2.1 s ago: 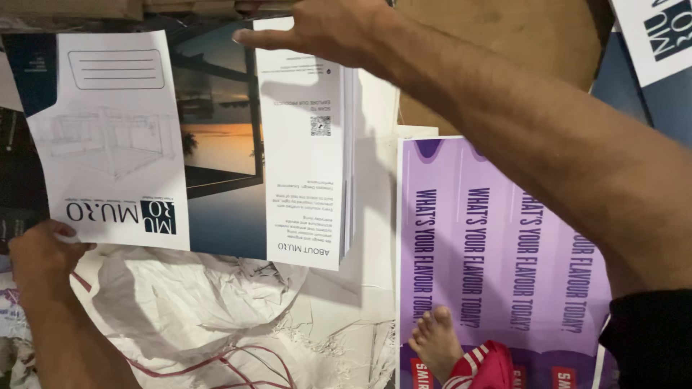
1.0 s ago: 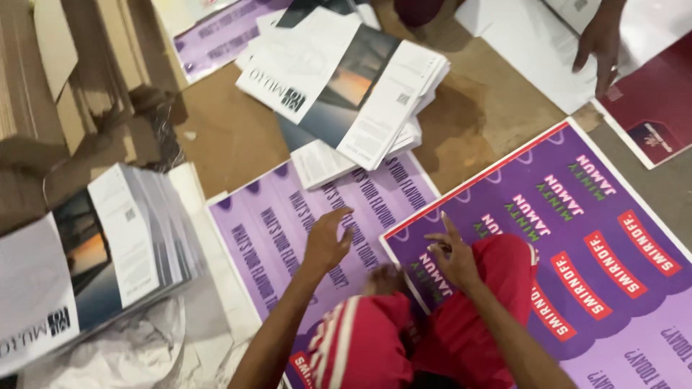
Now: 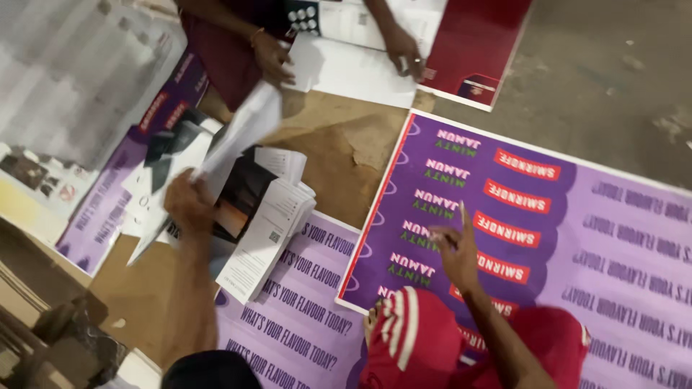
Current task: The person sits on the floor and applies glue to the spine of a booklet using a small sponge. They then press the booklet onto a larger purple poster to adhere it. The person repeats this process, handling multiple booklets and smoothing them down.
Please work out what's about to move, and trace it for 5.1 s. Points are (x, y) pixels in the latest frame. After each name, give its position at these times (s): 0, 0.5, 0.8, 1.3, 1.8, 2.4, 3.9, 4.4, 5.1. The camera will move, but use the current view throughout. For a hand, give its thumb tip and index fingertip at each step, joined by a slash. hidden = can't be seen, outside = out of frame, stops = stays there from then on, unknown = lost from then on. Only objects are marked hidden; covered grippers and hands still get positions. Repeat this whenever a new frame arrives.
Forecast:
bundle of MURO printed folder sheets: (214, 164) (323, 179) (381, 257) (547, 287) (580, 322) (564, 310) (577, 329) (611, 361) (582, 320)
left hand: (199, 178)/(192, 174) (118, 215)/(88, 174) (252, 291)/(233, 259) (327, 242)/(252, 232) (489, 260)/(477, 256) (472, 259)/(464, 240) (430, 272)/(440, 231) (412, 276)/(369, 238) (550, 282)/(549, 260)
right hand: (439, 231)/(464, 205) (461, 193)/(517, 172) (489, 250)/(546, 214) (481, 270)/(578, 195) (484, 274)/(554, 250) (484, 263)/(513, 232) (532, 293)/(584, 242) (527, 289)/(593, 257) (660, 354)/outside

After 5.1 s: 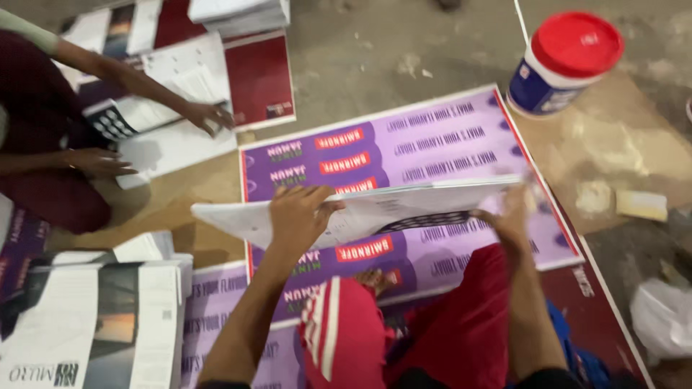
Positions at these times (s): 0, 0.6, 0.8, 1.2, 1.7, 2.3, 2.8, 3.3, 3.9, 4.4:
bundle of MURO printed folder sheets: (365, 212) (359, 219) (360, 236) (356, 235) (367, 237) (355, 235) (352, 234) (375, 207) (347, 220) (361, 195)
left hand: (341, 205)/(330, 193) (252, 239)/(247, 235) (255, 246)/(255, 242) (268, 254)/(264, 246) (267, 249)/(262, 244) (270, 260)/(266, 254) (282, 249)/(274, 245) (309, 222)/(303, 227) (282, 258)/(271, 259) (292, 220)/(284, 217)
right hand: (471, 204)/(511, 169) (453, 217)/(483, 174) (450, 222)/(470, 182) (444, 240)/(456, 207) (445, 245)/(453, 218) (445, 245)/(451, 218) (444, 239)/(450, 213) (454, 228)/(473, 185) (445, 234)/(466, 188) (445, 222)/(480, 184)

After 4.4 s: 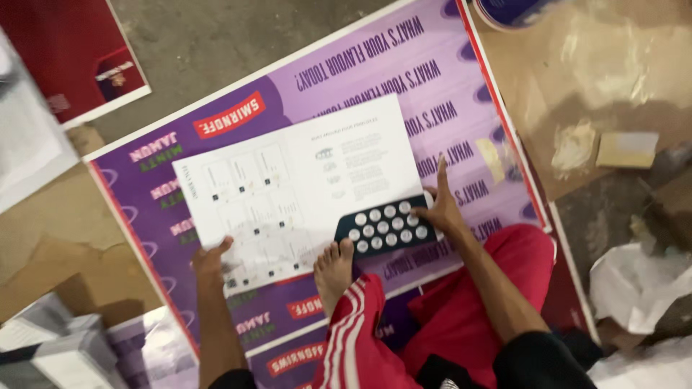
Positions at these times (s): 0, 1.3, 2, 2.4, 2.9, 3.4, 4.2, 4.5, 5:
bundle of MURO printed folder sheets: (305, 194) (336, 197) (336, 215) (339, 208) (342, 216) (339, 217) (345, 214) (336, 209) (336, 218)
left hand: (230, 238)/(221, 233) (269, 260)/(264, 261) (266, 266)/(255, 269) (270, 261)/(256, 264) (271, 260)/(253, 257) (339, 272)/(314, 237) (338, 283)/(317, 247) (340, 283)/(319, 250) (333, 283)/(314, 254)
right hand: (410, 212)/(447, 157) (442, 222)/(470, 164) (425, 226)/(444, 167) (428, 226)/(444, 171) (444, 244)/(492, 235) (430, 244)/(483, 228) (441, 250)/(497, 229) (462, 376)/(457, 309) (444, 357)/(422, 309)

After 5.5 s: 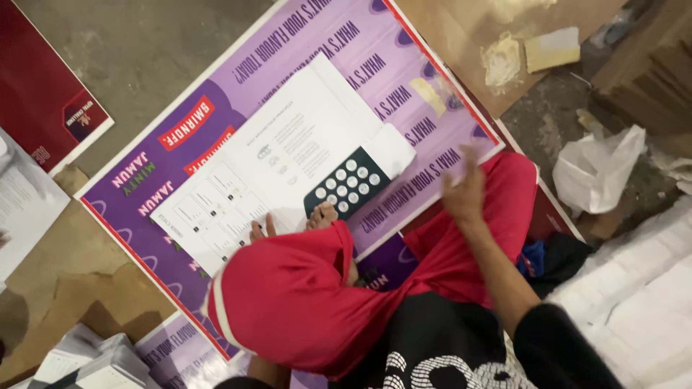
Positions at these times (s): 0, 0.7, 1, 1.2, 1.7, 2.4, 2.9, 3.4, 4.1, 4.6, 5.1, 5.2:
bundle of MURO printed folder sheets: (279, 173) (280, 168) (275, 163) (271, 162) (268, 173) (299, 184) (315, 183) (314, 185) (313, 189) (312, 190) (313, 198) (313, 197)
left hand: (295, 245)/(270, 230) (273, 233)/(255, 222) (271, 232)/(256, 222) (268, 232)/(255, 222) (265, 232)/(256, 225) (296, 143)/(274, 114) (301, 139)/(276, 107) (298, 141)/(274, 109) (297, 145)/(273, 114) (296, 147)/(270, 115) (319, 193)/(297, 180) (319, 206)/(301, 194)
right hand: (445, 172)/(462, 144) (480, 264)/(492, 267) (478, 303)/(495, 310) (475, 312)/(494, 321) (478, 276)/(508, 293) (402, 199)/(437, 188) (400, 202)/(440, 186) (400, 198)/(444, 181) (410, 188)/(457, 174) stops

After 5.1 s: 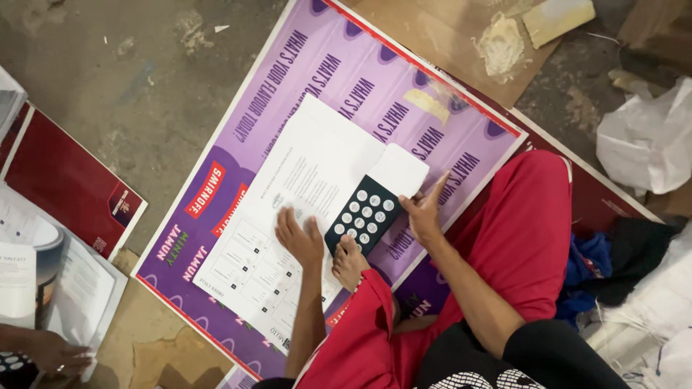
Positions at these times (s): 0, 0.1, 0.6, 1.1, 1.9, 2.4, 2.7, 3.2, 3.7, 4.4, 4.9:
bundle of MURO printed folder sheets: (305, 221) (304, 221) (306, 217) (285, 219) (281, 233) (276, 219) (270, 218) (293, 216) (300, 210) stops
left hand: (311, 215)/(289, 206) (312, 227)/(294, 219) (308, 224)/(291, 214) (282, 159)/(263, 134) (276, 164)/(256, 150) (266, 151)/(255, 138) (261, 150)/(255, 137) (283, 150)/(251, 126) (299, 216)/(277, 208) (299, 222)/(276, 214) (298, 225)/(275, 217)
right hand: (400, 199)/(447, 173) (401, 197)/(448, 172) (402, 200)/(452, 168) (376, 224)/(420, 201) (370, 232)/(414, 209) (391, 232)/(394, 216) (379, 216)/(422, 193) (382, 201)/(433, 162) (387, 202)/(427, 171) stops

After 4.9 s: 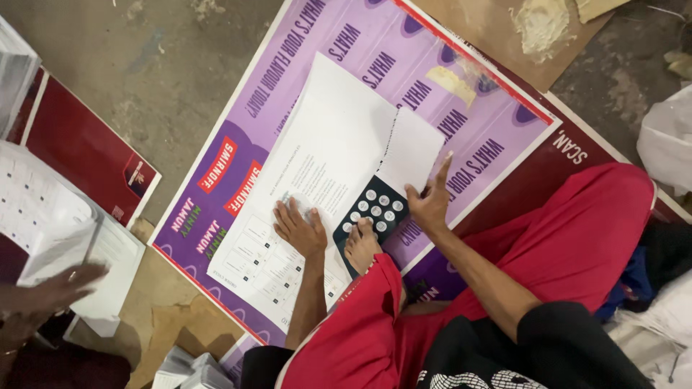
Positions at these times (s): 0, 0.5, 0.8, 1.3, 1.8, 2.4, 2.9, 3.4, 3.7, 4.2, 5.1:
left hand: (314, 210)/(292, 201) (313, 215)/(292, 206) (313, 215)/(291, 205) (313, 217)/(291, 208) (314, 217)/(292, 208) (313, 219)/(290, 210) (313, 221)/(290, 211) (313, 221)/(291, 212) (313, 221)/(291, 212) (314, 221)/(293, 211) (277, 321)/(267, 341)
right hand: (408, 189)/(456, 155) (417, 180)/(468, 141) (419, 172)/(466, 135) (422, 169)/(474, 134) (435, 157)/(480, 121) (442, 180)/(491, 160) (416, 211)/(461, 178) (407, 217)/(452, 173) (405, 210)/(419, 140) (412, 206)/(396, 155) (404, 206)/(411, 142)

